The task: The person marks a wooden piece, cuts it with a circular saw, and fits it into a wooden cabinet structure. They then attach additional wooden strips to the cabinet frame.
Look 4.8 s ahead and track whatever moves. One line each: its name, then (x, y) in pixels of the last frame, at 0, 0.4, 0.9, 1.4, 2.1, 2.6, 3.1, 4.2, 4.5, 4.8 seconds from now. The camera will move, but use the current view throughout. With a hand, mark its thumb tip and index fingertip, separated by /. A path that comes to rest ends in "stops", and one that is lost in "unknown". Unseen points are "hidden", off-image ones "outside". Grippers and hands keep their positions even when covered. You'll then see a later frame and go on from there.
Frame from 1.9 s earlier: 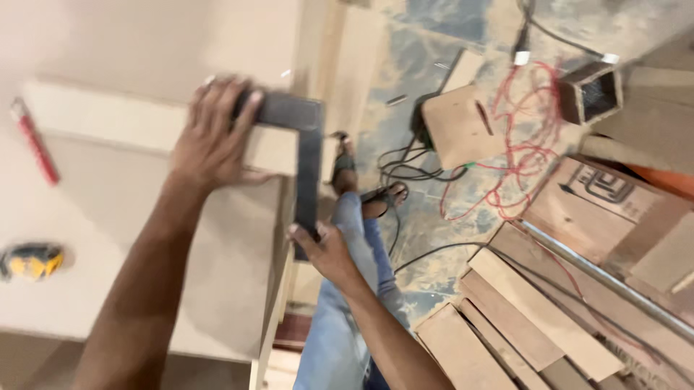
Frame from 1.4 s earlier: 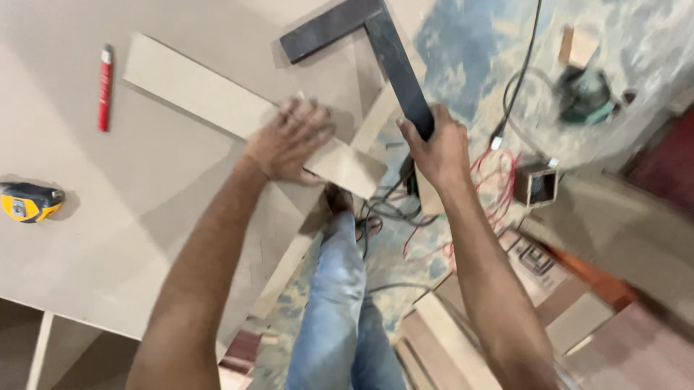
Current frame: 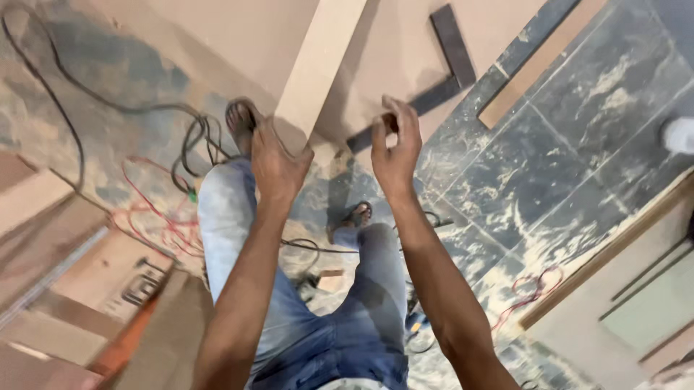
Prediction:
light wooden strip: (320, 54) (247, 193) (264, 250) (356, 160) (366, 140) (370, 140) (371, 137) (371, 140) (368, 125) (370, 151)
left hand: (307, 149)/(271, 118) (210, 300)/(193, 266) (307, 258)/(276, 236) (373, 186)/(343, 173) (374, 169)/(350, 153) (377, 172)/(356, 161) (378, 164)/(354, 157) (380, 162)/(359, 160) (362, 160)/(365, 172) (364, 173)/(376, 174)
right hand: (379, 122)/(386, 101) (272, 223)/(291, 192) (295, 209)/(289, 198) (360, 158)/(363, 152) (362, 157)/(369, 154) (361, 155)/(362, 151) stops

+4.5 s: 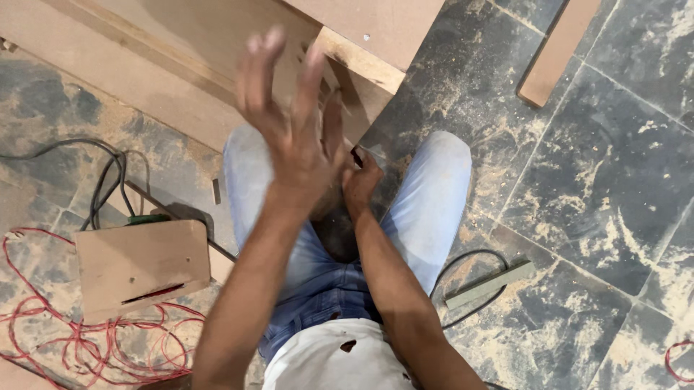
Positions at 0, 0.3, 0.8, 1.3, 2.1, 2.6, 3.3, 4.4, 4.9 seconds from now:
light wooden strip: (356, 103) (357, 102) (355, 101) (356, 98) (356, 105) (349, 84) (341, 96) (350, 89) (345, 100)
left hand: (328, 74)/(325, 48) (329, 71)/(357, 37) (366, 93)/(402, 74) (365, 102)/(404, 82) (365, 85)/(390, 62) (376, 111)/(382, 90) (357, 146)/(319, 127) (348, 143)/(324, 125) (312, 118)/(294, 87)
right hand: (350, 152)/(355, 145) (350, 154)/(355, 145) (350, 155)/(356, 145) (349, 154)/(355, 143) (349, 151)/(355, 141) (349, 152)/(353, 150) (350, 153)/(353, 148) (370, 116)/(397, 99) (369, 121)/(393, 103)

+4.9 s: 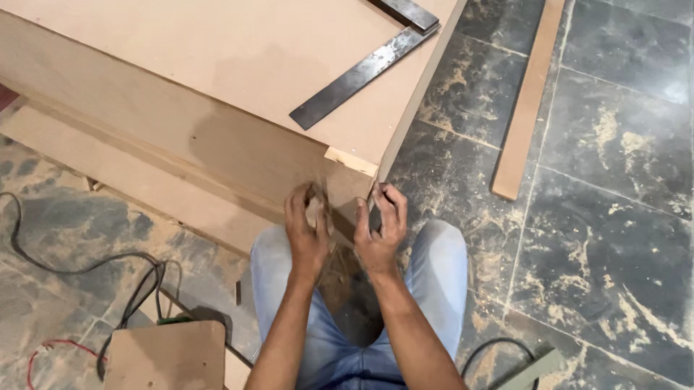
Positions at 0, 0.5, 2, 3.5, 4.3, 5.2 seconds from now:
light wooden strip: (345, 193) (349, 191) (348, 192) (349, 186) (351, 180) (355, 182)
left hand: (322, 210)/(309, 189) (340, 183)/(323, 171) (385, 276)/(316, 209) (374, 204)/(340, 178) (379, 182)/(336, 166) (379, 187)/(339, 167)

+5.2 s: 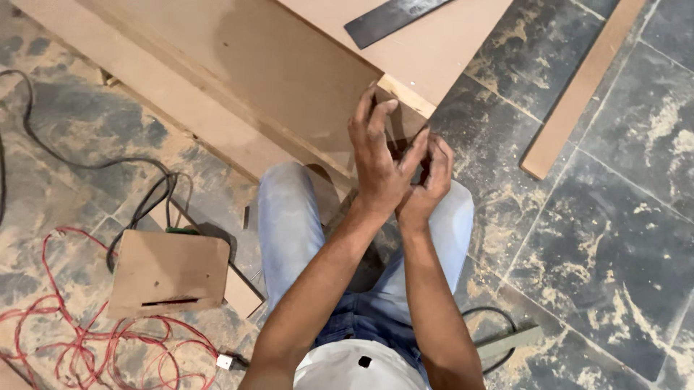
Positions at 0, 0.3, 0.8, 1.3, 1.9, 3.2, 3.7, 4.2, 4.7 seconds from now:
light wooden strip: (399, 125) (396, 122) (401, 130) (405, 126) (391, 131) outside outside outside outside
left hand: (426, 134)/(390, 103) (419, 147)/(396, 107) (393, 172)/(377, 140) (396, 173)/(377, 142) (348, 180)/(356, 150) (67, 21)/outside outside outside outside
right hand: (410, 151)/(427, 137) (428, 162)/(434, 145) (398, 152)/(441, 136) (405, 154)/(451, 140) (359, 184)/(369, 165) outside outside outside outside

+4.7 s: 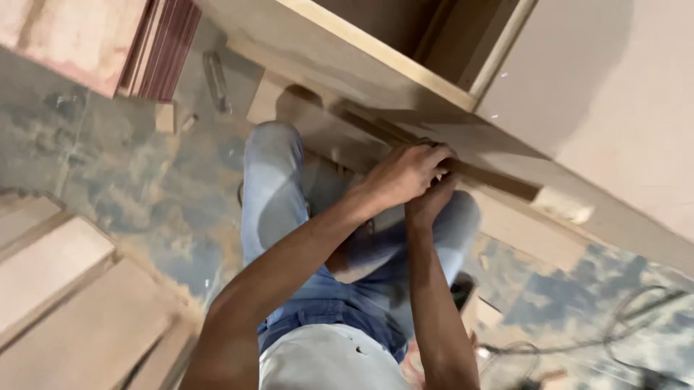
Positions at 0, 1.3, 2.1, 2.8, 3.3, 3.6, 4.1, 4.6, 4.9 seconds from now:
light wooden strip: (472, 175) (463, 103) (463, 119) (467, 118) (467, 114) (458, 115) (462, 113) (466, 118) (467, 117)
left hand: (440, 172)/(450, 154) (468, 126)/(484, 108) (400, 126)/(402, 113) (388, 121)/(393, 114) (388, 120)/(392, 113) (387, 121)/(391, 114) (384, 119)/(389, 111) stops
right hand: (416, 160)/(441, 156) (417, 133)/(430, 133) (421, 133)/(432, 131) (418, 138)/(426, 135) (416, 135)/(425, 132) (416, 137)/(424, 134) (416, 135)/(426, 129) (412, 135)/(425, 132) (413, 134)/(423, 134)

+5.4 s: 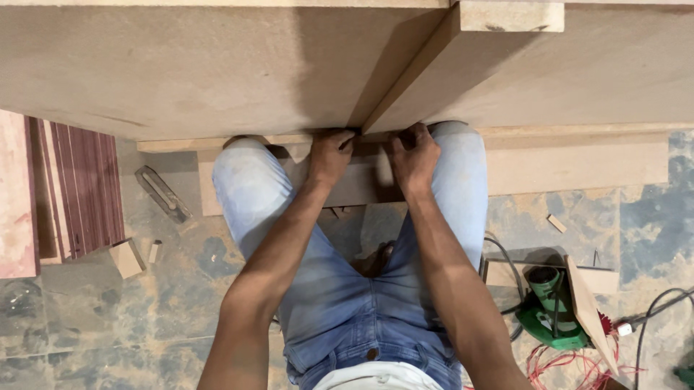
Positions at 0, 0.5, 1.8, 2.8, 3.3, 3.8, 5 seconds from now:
light wooden strip: (442, 85) (443, 82) (465, 62) (449, 73) (452, 68) (463, 67) (460, 71)
left hand: (351, 140)/(352, 130) (351, 139)/(354, 130) (483, 84)/(465, 39) (489, 82)/(429, 13) (492, 79)/(438, 16) (487, 87)/(393, 20) (432, 94)/(424, 53)
right hand: (397, 136)/(408, 125) (398, 135)/(406, 126) (391, 130)/(404, 120) (391, 130)/(405, 117) (394, 129)/(405, 119) (470, 111)/(487, 94) (472, 76)/(508, 54)

